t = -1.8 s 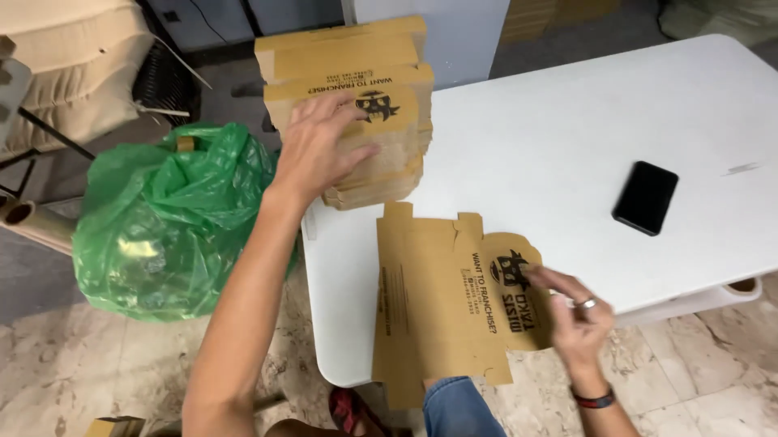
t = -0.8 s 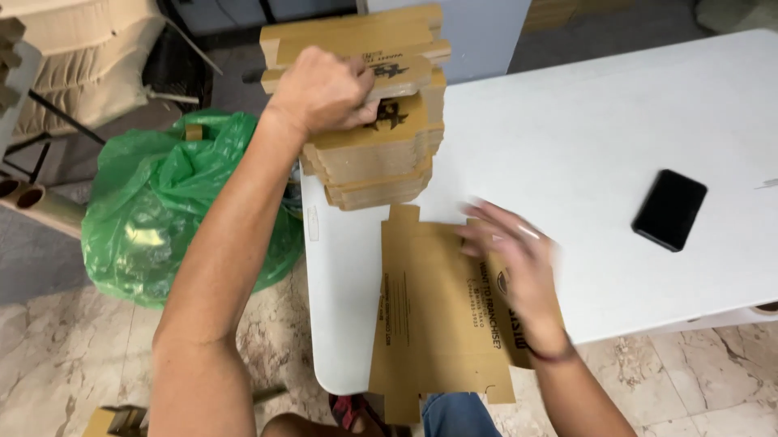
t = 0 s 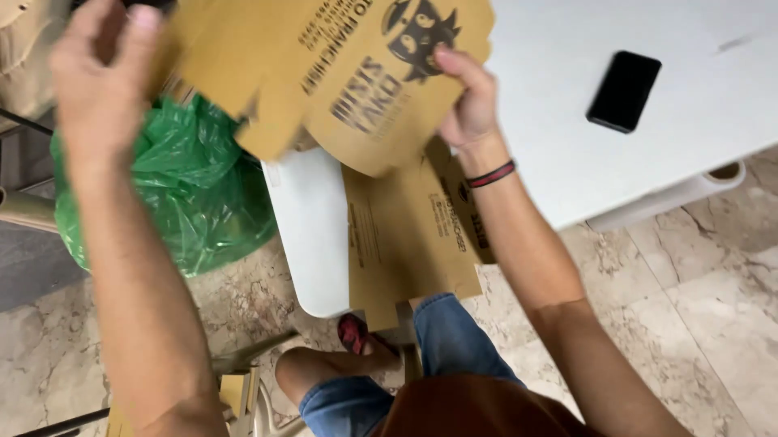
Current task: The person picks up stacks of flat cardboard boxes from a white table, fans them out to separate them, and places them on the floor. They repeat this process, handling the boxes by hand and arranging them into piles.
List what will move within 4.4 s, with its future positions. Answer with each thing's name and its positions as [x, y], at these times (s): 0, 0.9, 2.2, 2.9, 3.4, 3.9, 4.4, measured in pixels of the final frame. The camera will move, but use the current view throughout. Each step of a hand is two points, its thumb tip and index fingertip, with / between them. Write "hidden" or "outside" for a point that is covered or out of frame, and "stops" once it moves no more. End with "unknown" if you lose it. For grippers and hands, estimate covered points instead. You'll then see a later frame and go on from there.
bundle of flat printed cardboard boxes: [322, 42] [428, 245] [387, 219] [384, 216] [289, 360] outside outside
left hand: [183, 44]/outside [367, 259]/[341, 235] [348, 236]/[314, 204] [345, 228]/[340, 217] [284, 282]/[260, 261] outside outside
right hand: [435, 42]/[423, 28] [498, 208]/[504, 215] [397, 189]/[401, 102] [350, 205]/[378, 183] [330, 275]/[376, 212] unknown

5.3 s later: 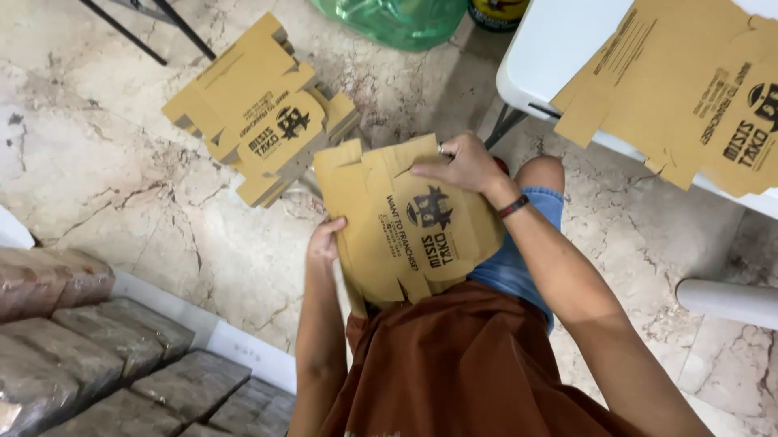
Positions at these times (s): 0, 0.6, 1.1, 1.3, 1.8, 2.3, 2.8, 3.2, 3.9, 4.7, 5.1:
bundle of flat printed cardboard boxes: [401, 225] [394, 241] [407, 244] [401, 248] [394, 256] [392, 257] [394, 246] stops
left hand: [343, 219]/[345, 205] [357, 148]/[354, 190] [325, 172]/[331, 213] [308, 180]/[321, 218] [291, 192]/[306, 228] [286, 196]/[304, 231] stops
right hand: [410, 174]/[458, 173] [374, 194]/[422, 199] [421, 199]/[428, 180] [490, 173]/[446, 181] [440, 252]/[440, 244] [442, 246]/[430, 243] [443, 220]/[420, 187] [435, 242]/[422, 220] [433, 245]/[429, 228] [431, 248]/[414, 221] [428, 247]/[411, 221]

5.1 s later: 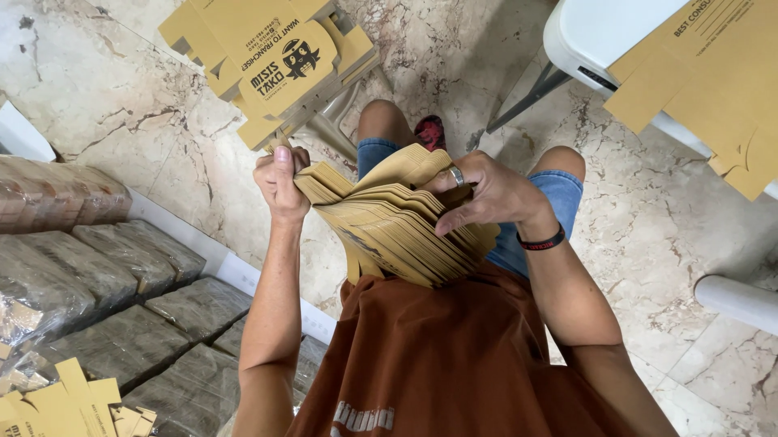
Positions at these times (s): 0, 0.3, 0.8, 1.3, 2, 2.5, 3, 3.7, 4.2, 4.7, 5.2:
bundle of flat printed cardboard boxes: [389, 218] [392, 217] [388, 219] [387, 221] [385, 221] [382, 218] [382, 219] [385, 213] [387, 200] [385, 211] [383, 211]
left hand: [280, 151]/[300, 189] [283, 150]/[302, 188] [288, 147]/[306, 185] [284, 154]/[303, 190] [286, 152]/[303, 189] [285, 155]/[303, 192] [287, 154]/[303, 191] [292, 141]/[293, 182] [295, 136]/[301, 183] [281, 157]/[284, 198] [283, 157]/[286, 198]
right hand: [426, 233]/[411, 201] [430, 228]/[419, 201] [426, 245]/[406, 195] [424, 237]/[406, 196] [423, 226]/[397, 187] [422, 244]/[402, 190] [424, 229]/[404, 185] [412, 222]/[397, 168] [423, 203]/[404, 156] [415, 228]/[393, 177] unknown

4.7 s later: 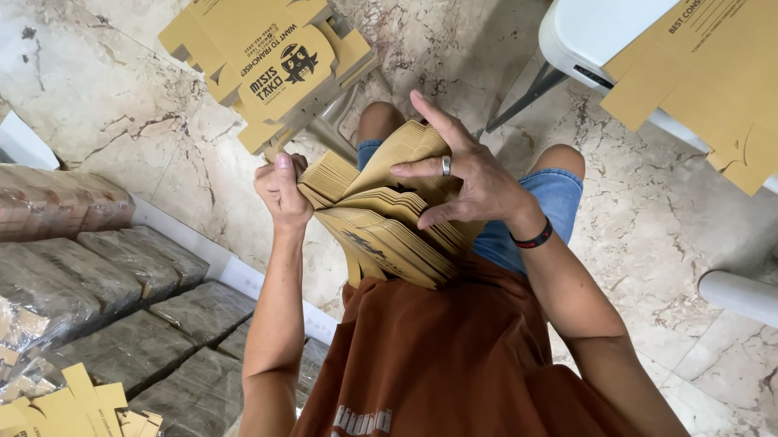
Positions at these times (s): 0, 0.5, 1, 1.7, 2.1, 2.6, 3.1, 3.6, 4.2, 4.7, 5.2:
left hand: [283, 157]/[287, 198] [284, 157]/[289, 198] [290, 153]/[291, 195] [289, 156]/[289, 196] [291, 156]/[289, 195] [293, 153]/[294, 193] [291, 157]/[292, 197] [293, 157]/[293, 196] [297, 150]/[299, 194] [294, 158]/[294, 197] [295, 157]/[297, 197]

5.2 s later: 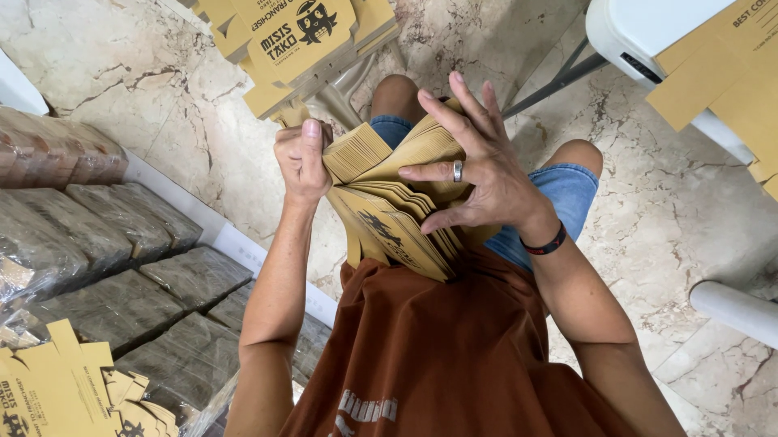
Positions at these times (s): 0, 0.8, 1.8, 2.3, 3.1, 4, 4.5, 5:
left hand: [313, 124]/[310, 168] [317, 112]/[317, 164] [313, 124]/[309, 168] [320, 120]/[314, 167] [320, 126]/[315, 170] [319, 133]/[314, 174] [316, 139]/[313, 175] [318, 140]/[314, 176]
right hand: [420, 229]/[399, 173] [404, 240]/[390, 166] [419, 230]/[394, 172] [425, 185]/[390, 170] [417, 243]/[393, 180] [417, 251]/[392, 189] [418, 252]/[389, 196] [418, 250]/[391, 196]

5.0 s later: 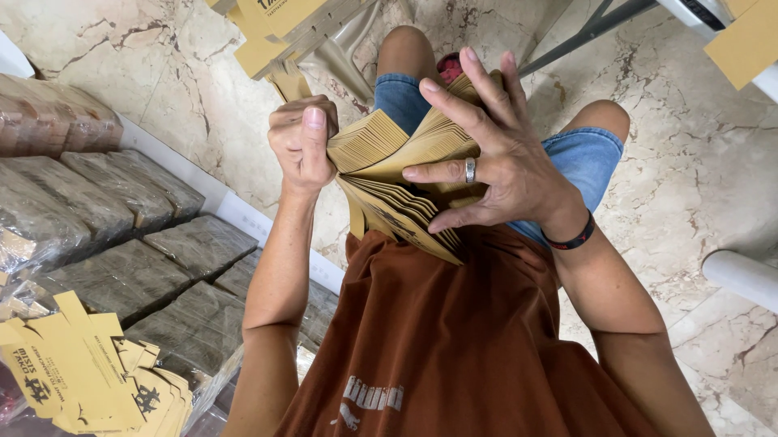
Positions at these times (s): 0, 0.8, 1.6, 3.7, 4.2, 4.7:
bundle of flat printed cardboard boxes: [401, 172] [407, 164] [411, 162] outside outside outside
left hand: [315, 108]/[313, 149] [316, 102]/[315, 147] [329, 88]/[318, 138] outside outside outside
right hand: [428, 233]/[398, 172] [416, 187]/[406, 176] [426, 248]/[400, 171] [659, 44]/[681, 91] unknown

